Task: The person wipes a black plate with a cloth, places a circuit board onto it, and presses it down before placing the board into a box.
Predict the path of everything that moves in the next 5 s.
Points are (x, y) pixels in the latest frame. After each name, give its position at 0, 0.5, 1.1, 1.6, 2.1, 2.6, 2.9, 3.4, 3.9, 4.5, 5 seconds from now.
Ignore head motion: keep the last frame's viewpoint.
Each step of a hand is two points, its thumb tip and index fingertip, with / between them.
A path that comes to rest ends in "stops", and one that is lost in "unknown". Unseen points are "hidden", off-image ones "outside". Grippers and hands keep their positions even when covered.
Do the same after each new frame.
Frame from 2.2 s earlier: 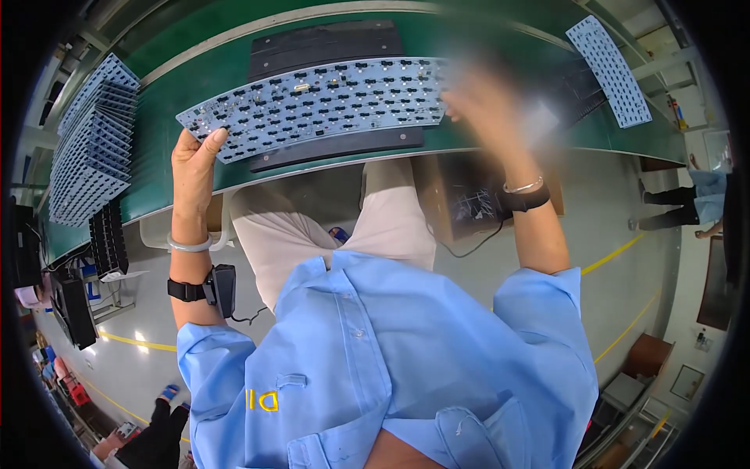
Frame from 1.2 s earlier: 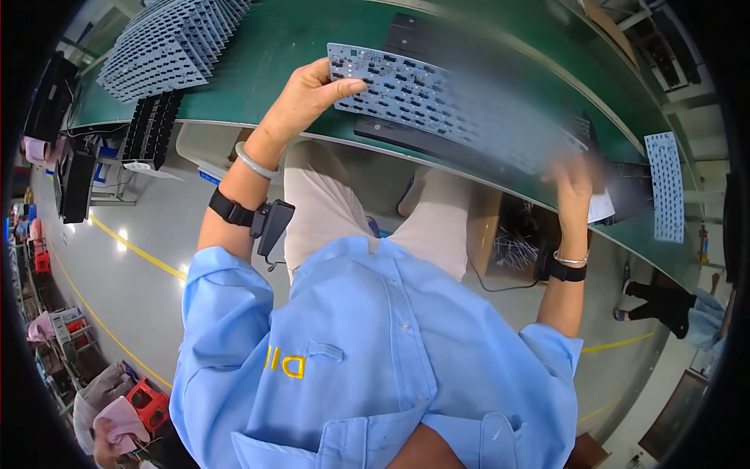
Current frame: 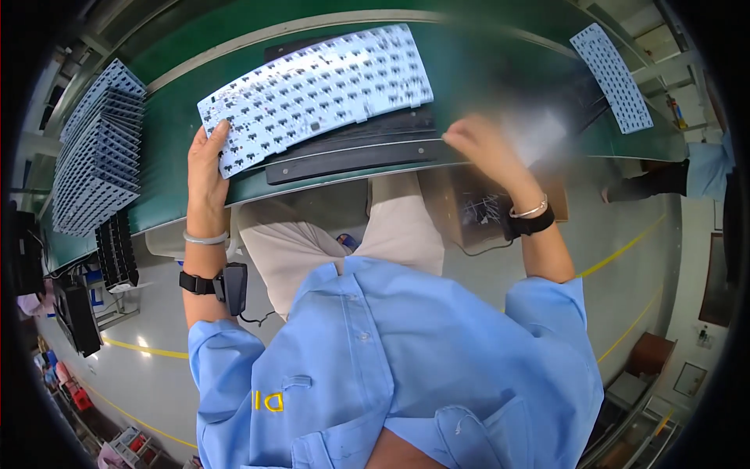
light blue keyboard circuit board: (314, 94) (247, 56) (316, 73) (312, 97) (314, 98) (328, 103) (325, 89) (303, 57) (229, 68) (197, 76) (216, 71)
black wiping cloth: hidden (520, 96) hidden hidden hidden hidden hidden hidden (547, 77) (273, 155) (470, 135)
thin circuit board edge strip: (352, 149) (531, 209) hidden hidden hidden hidden hidden hidden hidden hidden hidden
left hand: (222, 126)/(227, 115) (171, 136)/(176, 120) (187, 127)/(189, 107) (199, 132)/(200, 113) (202, 135)/(205, 115) (198, 143)/(199, 125) (220, 112)/(226, 107) (177, 112)/(190, 100) (148, 154)/(154, 139) stops
right hand: (449, 130)/(452, 126) (629, 245)/(628, 247) (539, 107)/(533, 83) (468, 92)/(465, 82) (477, 93)/(476, 87) (475, 105)/(485, 102) (448, 85)/(451, 85) (488, 50)/(487, 38) (558, 95)/(563, 80) (294, 142)/(277, 127) (490, 139)/(474, 123)

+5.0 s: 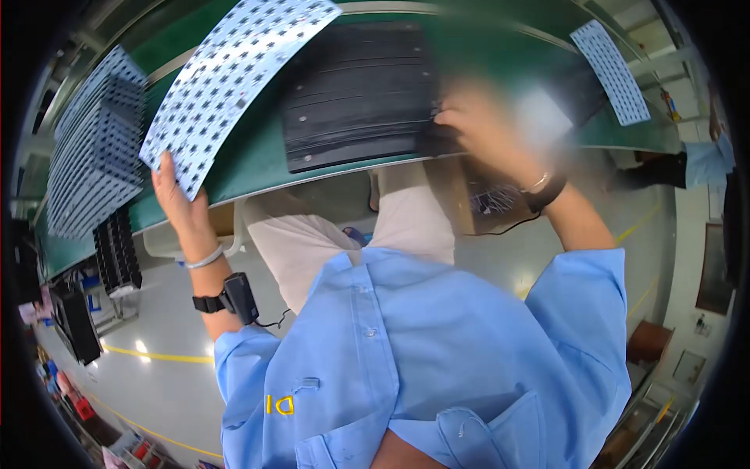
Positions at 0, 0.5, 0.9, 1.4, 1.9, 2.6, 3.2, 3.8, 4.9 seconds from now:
light blue keyboard circuit board: (225, 80) (234, 75) (237, 80) (265, 68) (253, 116) (598, 43) (583, 41) stops
black wiping cloth: (443, 131) (460, 85) (517, 169) (490, 47) (409, 38) stops
left hand: (164, 154)/(165, 141) (164, 154)/(166, 141) (162, 152)/(164, 139) (163, 147)/(161, 131) (169, 129)/(170, 101) (145, 165)/(139, 156) (146, 154)/(141, 149) stops
right hand: (458, 134)/(444, 122) (496, 89)/(485, 77) (542, 171)/(533, 161) (520, 56)/(515, 30) (299, 98)/(301, 59) (612, 54)/(621, 49) (593, 51)/(601, 47) (590, 50)/(597, 46) (586, 47)/(593, 43)

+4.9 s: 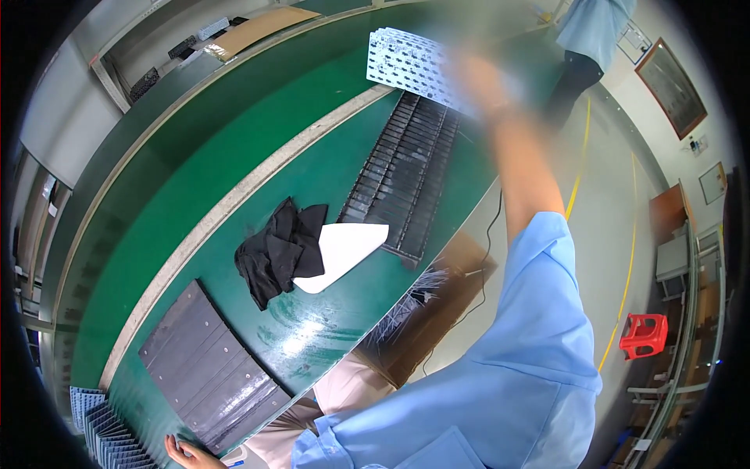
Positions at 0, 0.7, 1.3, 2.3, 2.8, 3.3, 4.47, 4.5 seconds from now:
light blue keyboard circuit board: (439, 76) (438, 75) (453, 93) (435, 85) stops
light blue keyboard circuit board: hidden hidden hidden (129, 466) hidden hidden (191, 405) (190, 404)
right hand: (447, 68)/(451, 54) (449, 69)/(448, 54) (410, 59)/(396, 41) (287, 458)/(262, 441) (288, 446)/(268, 432) (260, 459)/(232, 444) (242, 387)/(234, 362) (241, 388)/(235, 363)

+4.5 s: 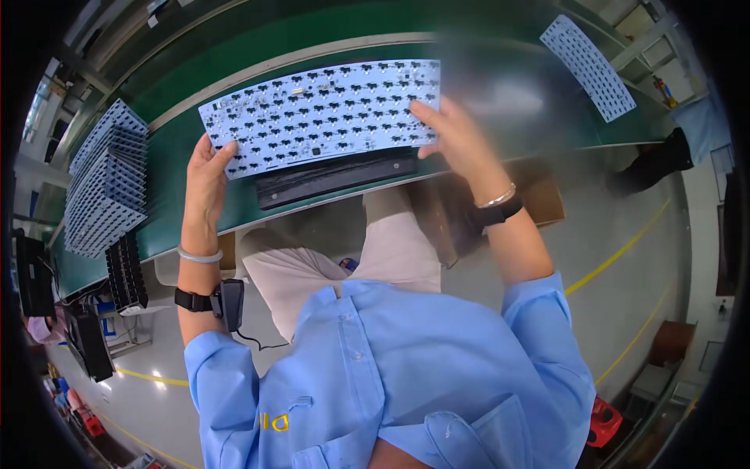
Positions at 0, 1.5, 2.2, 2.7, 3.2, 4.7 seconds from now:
light blue keyboard circuit board: (322, 113) (318, 104) (323, 103) (313, 90) (250, 97) (309, 102)
thin circuit board edge strip: hidden hidden hidden (333, 147) (351, 140) hidden
left hand: (234, 143)/(232, 123) (241, 139)/(239, 126) (250, 136)/(248, 128) (232, 129)/(230, 124) (181, 172)/(178, 159) (203, 151)/(199, 141)
right hand: (424, 102)/(414, 95) (427, 82)/(425, 81) (420, 80)/(425, 85) (415, 68)/(424, 74) (440, 123)/(441, 116) (434, 71)/(432, 69)

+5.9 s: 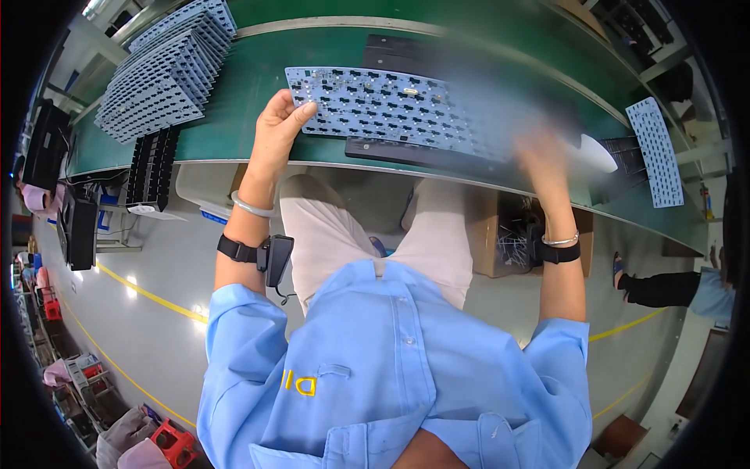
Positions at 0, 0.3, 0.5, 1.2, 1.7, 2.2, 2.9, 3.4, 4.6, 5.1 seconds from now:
light blue keyboard circuit board: (412, 111) (413, 109) (413, 113) (412, 109) (355, 69) (337, 70) (333, 63) (334, 72) (395, 113) (653, 131)
black wiping cloth: (557, 122) (557, 122) (557, 122) (557, 122) (557, 122) (549, 114) (374, 134) (540, 176) (514, 141) (514, 141)
left hand: (311, 105)/(311, 94) (315, 101)/(318, 90) (314, 104)/(317, 92) (326, 95)/(324, 93) (261, 94)/(266, 87) (252, 103)/(255, 95) (255, 99)/(256, 93) (249, 106)/(249, 97) (279, 76)/(287, 56) (289, 107)/(293, 85)
right hand: (517, 138)/(523, 149) (519, 141)/(516, 134) (518, 146)/(516, 138) (499, 130)/(504, 135) (565, 128)/(568, 119) (550, 119)/(558, 119) (382, 137)/(364, 127) (556, 194)/(547, 183) (438, 110)/(448, 90) (667, 153)/(672, 150)

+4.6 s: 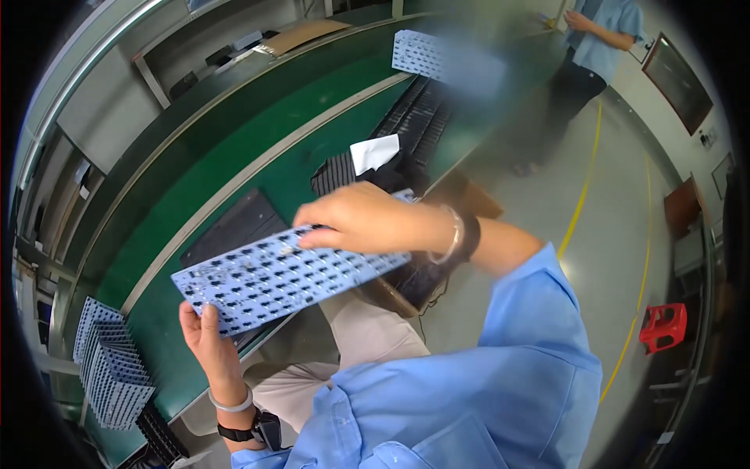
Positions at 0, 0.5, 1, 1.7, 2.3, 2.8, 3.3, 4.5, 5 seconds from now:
light blue keyboard circuit board: (293, 267) (444, 64) (436, 73) (434, 73) (435, 77) (435, 74) (423, 80) (408, 89) (408, 89)
black wiping cloth: (393, 178) (393, 178) (393, 178) (393, 178) (393, 178) (393, 178) (393, 178) (347, 206) (315, 210)
white sheet: (375, 152) (375, 152) (375, 152) (375, 152) (375, 152) (375, 152) (375, 152) (375, 152) (346, 166)
left hand: (208, 309)/(200, 292) (232, 319)/(221, 303) (233, 328)/(230, 311) (233, 329)/(228, 312) unknown
right hand: (311, 242)/(303, 223) (464, 60)/(465, 52) (441, 62)/(444, 57) (443, 63)/(444, 58) (439, 65)/(440, 59) (447, 67)/(443, 60) (375, 98)/(363, 86) (344, 205)/(340, 184) (302, 207)/(293, 188)

